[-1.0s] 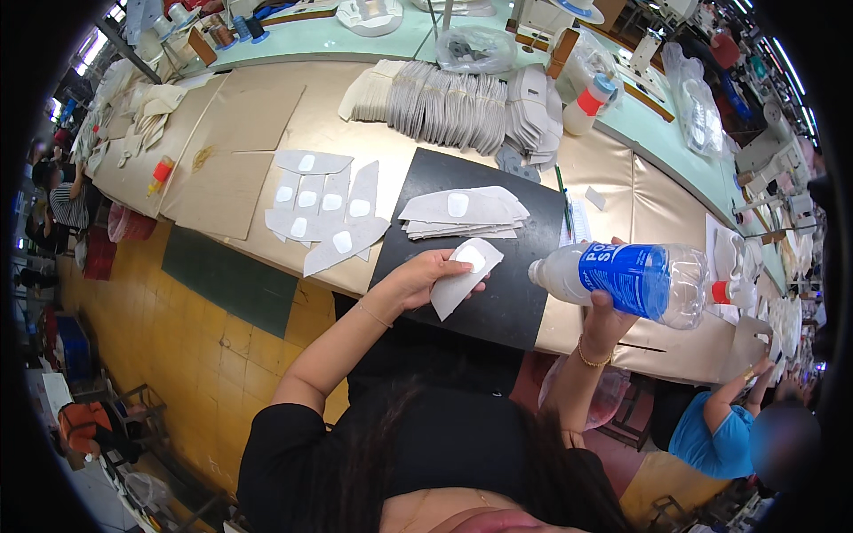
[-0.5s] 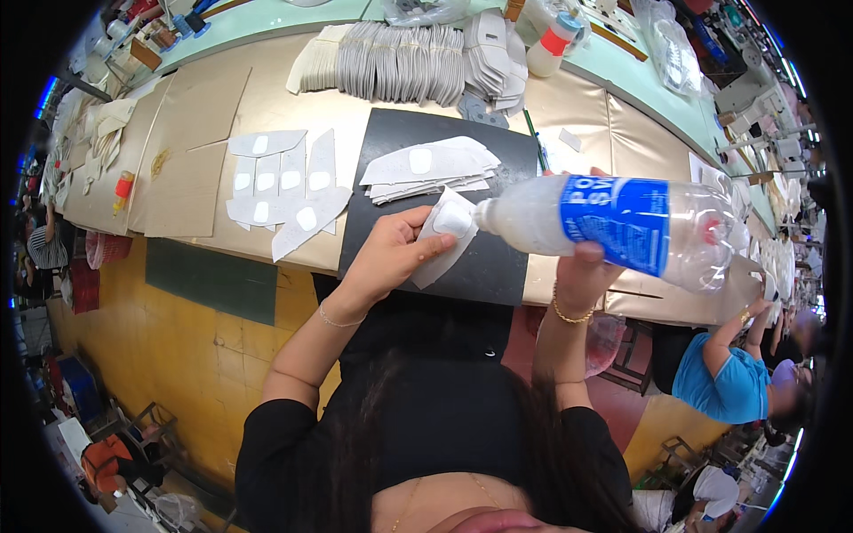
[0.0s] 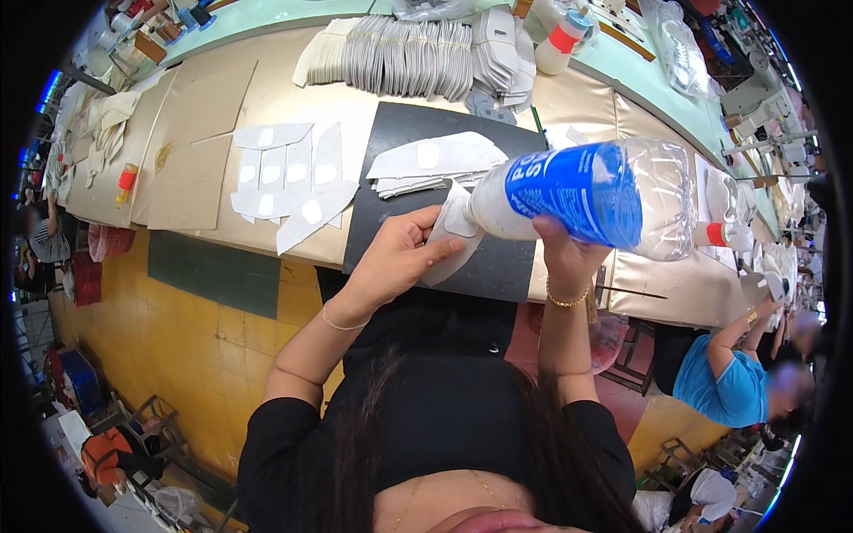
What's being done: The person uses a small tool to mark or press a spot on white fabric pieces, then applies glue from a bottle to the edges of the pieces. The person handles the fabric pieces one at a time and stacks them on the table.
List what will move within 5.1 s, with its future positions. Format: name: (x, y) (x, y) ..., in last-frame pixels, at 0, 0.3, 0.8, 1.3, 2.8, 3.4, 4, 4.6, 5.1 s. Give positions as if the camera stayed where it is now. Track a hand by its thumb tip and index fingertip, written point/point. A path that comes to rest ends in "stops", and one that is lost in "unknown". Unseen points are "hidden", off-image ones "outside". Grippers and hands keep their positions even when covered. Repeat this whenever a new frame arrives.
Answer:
clear plastic glue bottle with blue label: (584, 197) (572, 202) (584, 198) (594, 188) (624, 223) (607, 204) (567, 198) (586, 180) (624, 162)
white fabric piece with patch: (453, 233) (457, 234) (455, 229) (465, 245) (317, 122) stops
white fabric piece with patch: (435, 156) (435, 156) (435, 156) (435, 156) (453, 154) (439, 218) (446, 233) (443, 224) (270, 160)
left hand: (467, 243)/(470, 216) (459, 246)/(474, 210) (456, 243)/(464, 201) (447, 260)/(469, 213) (435, 173)/(422, 148) (444, 220)/(444, 183) (458, 236)/(467, 196) (444, 241)/(460, 196) (275, 155)/(275, 125)
right hand: (512, 230)/(557, 170) (498, 232)/(561, 156) (501, 236)/(559, 159) (536, 205)/(583, 149) (598, 238)/(631, 181) (579, 225)/(609, 163) (512, 219)/(557, 160) (547, 205)/(590, 142) (622, 176)/(623, 148)

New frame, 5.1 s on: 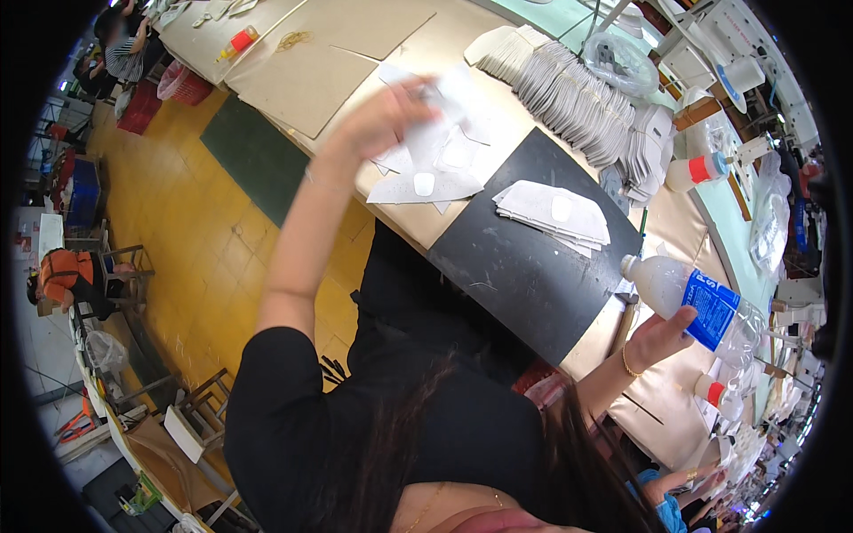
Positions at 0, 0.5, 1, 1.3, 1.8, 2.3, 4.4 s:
clear plastic glue bottle with blue label: (698, 304) (700, 311) (686, 314) (688, 333) (685, 327) (670, 312) (686, 297)
white fabric piece with patch: (435, 117) (377, 93) (388, 91) stops
white fabric piece with patch: (553, 208) (553, 208) (553, 208) (553, 208) (571, 214) (535, 228) (529, 251)
left hand: (438, 115)/(445, 86) (365, 106)/(361, 96) (510, 182)/(510, 162) (547, 216)/(551, 193) (547, 204)/(546, 195) (537, 222)/(535, 218) (518, 263)/(545, 232)
right hand: (694, 315)/(701, 291) (688, 319)/(715, 299) (674, 320)/(703, 295) (675, 336)/(703, 313) (673, 330)/(703, 309) (659, 318)/(684, 288) (658, 287)/(690, 276)

